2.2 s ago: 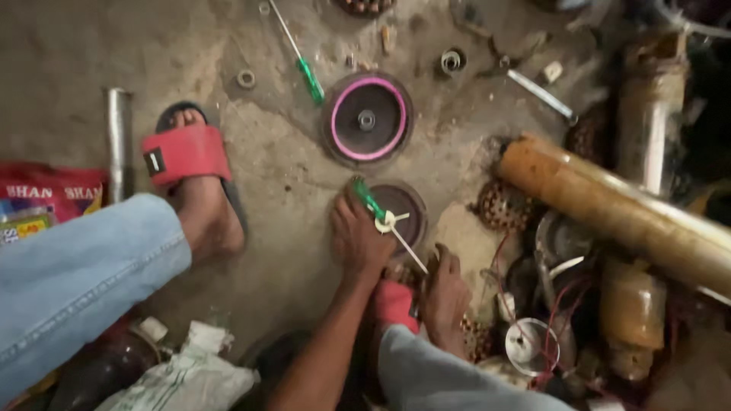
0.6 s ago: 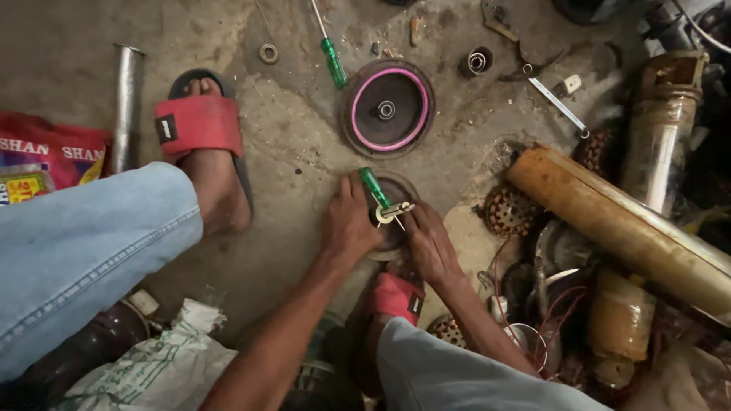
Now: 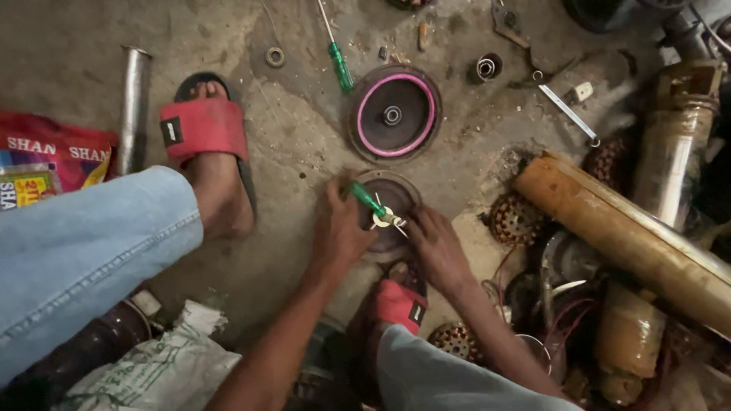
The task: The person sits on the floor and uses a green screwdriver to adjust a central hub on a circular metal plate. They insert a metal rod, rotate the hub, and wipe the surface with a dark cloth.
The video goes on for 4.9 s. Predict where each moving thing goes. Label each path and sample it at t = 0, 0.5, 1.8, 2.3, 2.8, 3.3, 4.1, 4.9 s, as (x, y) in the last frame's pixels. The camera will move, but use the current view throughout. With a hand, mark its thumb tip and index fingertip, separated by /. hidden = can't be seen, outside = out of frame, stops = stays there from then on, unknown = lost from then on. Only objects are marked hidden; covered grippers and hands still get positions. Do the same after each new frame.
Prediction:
round metal plate with central hub and shaft: (383, 216) (378, 203) (352, 238) (357, 249) (350, 249) (352, 247) (380, 227) (391, 225)
long green-handled screwdriver: (383, 213) (382, 204) (353, 230) (352, 252) (362, 257) (360, 257) (379, 233) (400, 242)
left hand: (374, 228)/(345, 170) (358, 226)/(336, 169) (348, 252)/(322, 192) (331, 264)/(342, 200) (332, 257)/(342, 202) (333, 249)/(344, 202) (356, 235)/(358, 219) (391, 216)/(424, 193)
right hand: (415, 248)/(404, 218) (410, 248)/(407, 171) (378, 267)/(375, 244) (387, 287)/(384, 269) (420, 250)/(427, 242) (431, 272)/(437, 271) (332, 221)/(326, 193) (339, 266)/(345, 258)

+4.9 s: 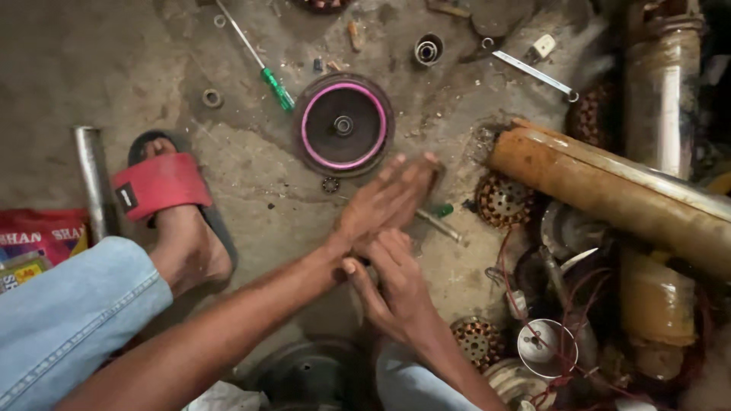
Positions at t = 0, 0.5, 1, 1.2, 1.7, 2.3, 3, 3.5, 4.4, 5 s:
round metal plate with central hub and shaft: (402, 211) (404, 188) (402, 205) (406, 205) (421, 214) (418, 224) (397, 266) (404, 264) (370, 229) hidden
long green-handled screwdriver: (409, 224) (422, 206) (409, 210) (412, 210) (428, 220) (422, 212) (410, 254) (410, 243) (374, 209) hidden
left hand: (400, 203)/(429, 169) (404, 173)/(407, 138) (404, 240)/(372, 161) (400, 236)/(383, 176) (406, 222)/(412, 154) (418, 240)/(380, 174) (386, 275)/(356, 234) (394, 269)/(362, 263) (357, 235)/(342, 205) unknown
right hand: (349, 264)/(353, 253) (368, 267)/(375, 256) (342, 311)/(355, 304) (371, 319)/(366, 307) (435, 332)/(426, 319) (441, 241)/(449, 234) (447, 301)/(442, 277) (445, 292)/(450, 272) (420, 253)/(432, 245) unknown

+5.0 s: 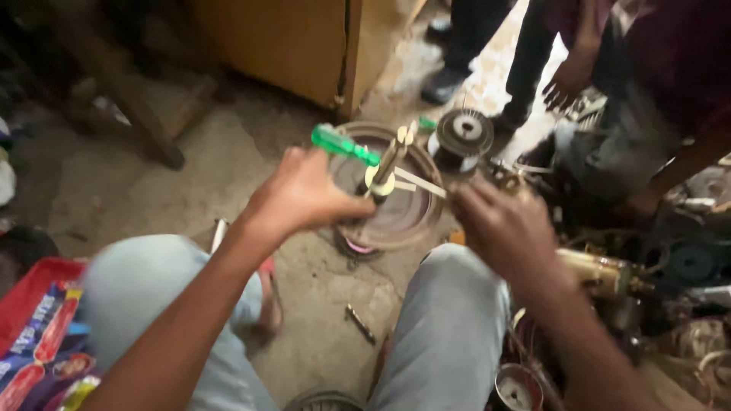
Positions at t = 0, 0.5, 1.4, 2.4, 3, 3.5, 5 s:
round metal plate with central hub and shaft: (382, 186) (318, 259) (330, 245) (349, 232) (351, 236) (354, 245) (359, 274)
long green-handled screwdriver: (383, 166) (317, 255) (333, 239) (361, 228) (348, 279) (368, 273) (374, 264)
left hand: (369, 209)/(332, 172) (307, 288)/(256, 196) (320, 269)/(284, 183) (336, 257)/(308, 172) (356, 275)/(302, 187) (349, 278)/(302, 190) (320, 289)/(355, 194)
right hand: (453, 203)/(455, 195) (390, 314)/(375, 278) (406, 271)/(375, 212) (426, 274)/(411, 209) (491, 243)/(472, 250) (514, 268)/(491, 266) (301, 355)/(284, 327)

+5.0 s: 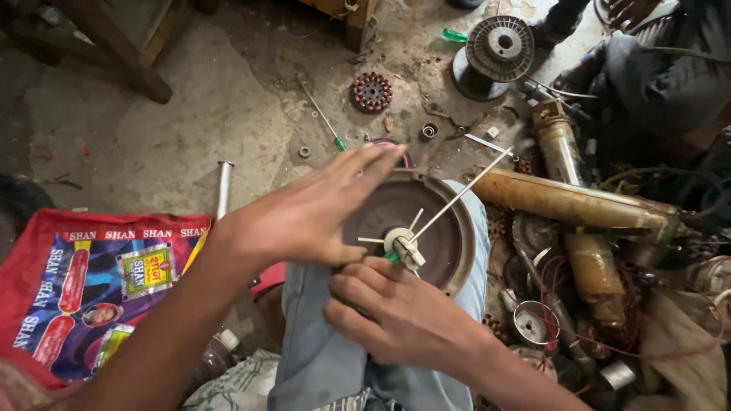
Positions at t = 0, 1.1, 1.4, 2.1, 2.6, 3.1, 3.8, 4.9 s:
round metal plate with central hub and shaft: (405, 237) (423, 233) (422, 230) (423, 234) (418, 220) (416, 208) (409, 196) (403, 182)
long green-handled screwdriver: (425, 228) (436, 208) (421, 197) (435, 197) (420, 184) (442, 177) (433, 162) (416, 159)
left hand: (360, 252)/(399, 144) (386, 247)/(424, 153) (390, 241)/(414, 153) (394, 248)/(438, 154) (383, 229)/(420, 145) (400, 181)/(466, 154) (387, 175)/(439, 150) (390, 174)/(420, 146)
right hand: (349, 327)/(330, 302) (382, 316)/(369, 301) (382, 324)/(389, 310) (413, 304)/(370, 298) (422, 303)/(405, 300) (360, 256)/(329, 210) (363, 248)/(339, 227) (366, 226)/(363, 219)

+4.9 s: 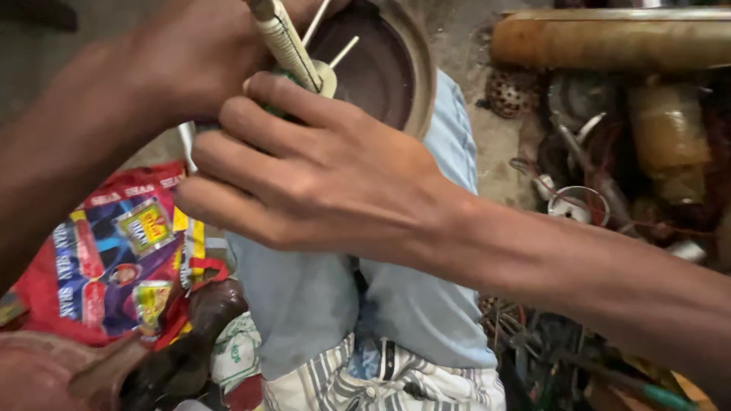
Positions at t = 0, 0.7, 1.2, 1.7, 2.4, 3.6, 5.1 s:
round metal plate with central hub and shaft: (337, 78) (346, 91) (346, 130) (353, 119) (337, 116) (334, 129) (337, 128)
long green-handled screwdriver: (306, 40) (291, 24) (297, 101) (306, 69) (305, 70) (289, 90) (370, 144)
left hand: (314, 69)/(349, 6) (321, 111)/outside (349, 158)/(225, 37) (367, 147)/(222, 7) (357, 156)/outside (355, 161)/(203, 55) (357, 176)/(190, 37)
right hand: (253, 179)/(235, 175) (275, 206)/(307, 194) (393, 159)/outside (403, 138)/outside (398, 154)/outside (413, 129)/outside (445, 217)/(438, 156)

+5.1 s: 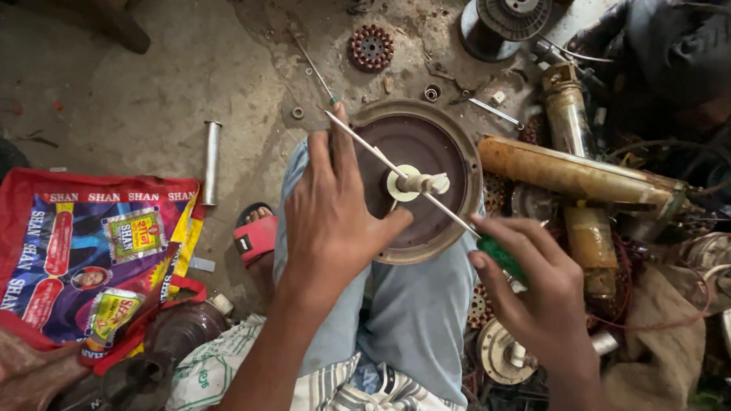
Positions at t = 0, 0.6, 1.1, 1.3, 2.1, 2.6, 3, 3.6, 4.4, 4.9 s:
round metal plate with central hub and shaft: (403, 182) (399, 184) (401, 178) (403, 177) (406, 199) (410, 196) (408, 200) (404, 197) (412, 211) (428, 206)
long green-handled screwdriver: (428, 196) (424, 197) (437, 183) (442, 179) (438, 176) (433, 178) (436, 189) (397, 221) (406, 206) (399, 216)
left hand: (401, 219)/(329, 103) (404, 216)/(322, 123) (408, 205)/(322, 120) (411, 208)/(323, 123) (339, 250)/(312, 148) (392, 223)/(388, 104) (401, 215)/(389, 105) (392, 212)/(407, 98) (394, 226)/(445, 111) (394, 241)/(436, 108)
right hand: (471, 255)/(477, 212) (484, 197)/(485, 188) (618, 201)/(569, 186) (607, 194)/(544, 186) (546, 45)/(498, 74) (525, 17)/(501, 47) (530, 42)/(511, 65) (444, 134)/(464, 105) (315, 364)/(322, 338) (377, 370)/(350, 354)

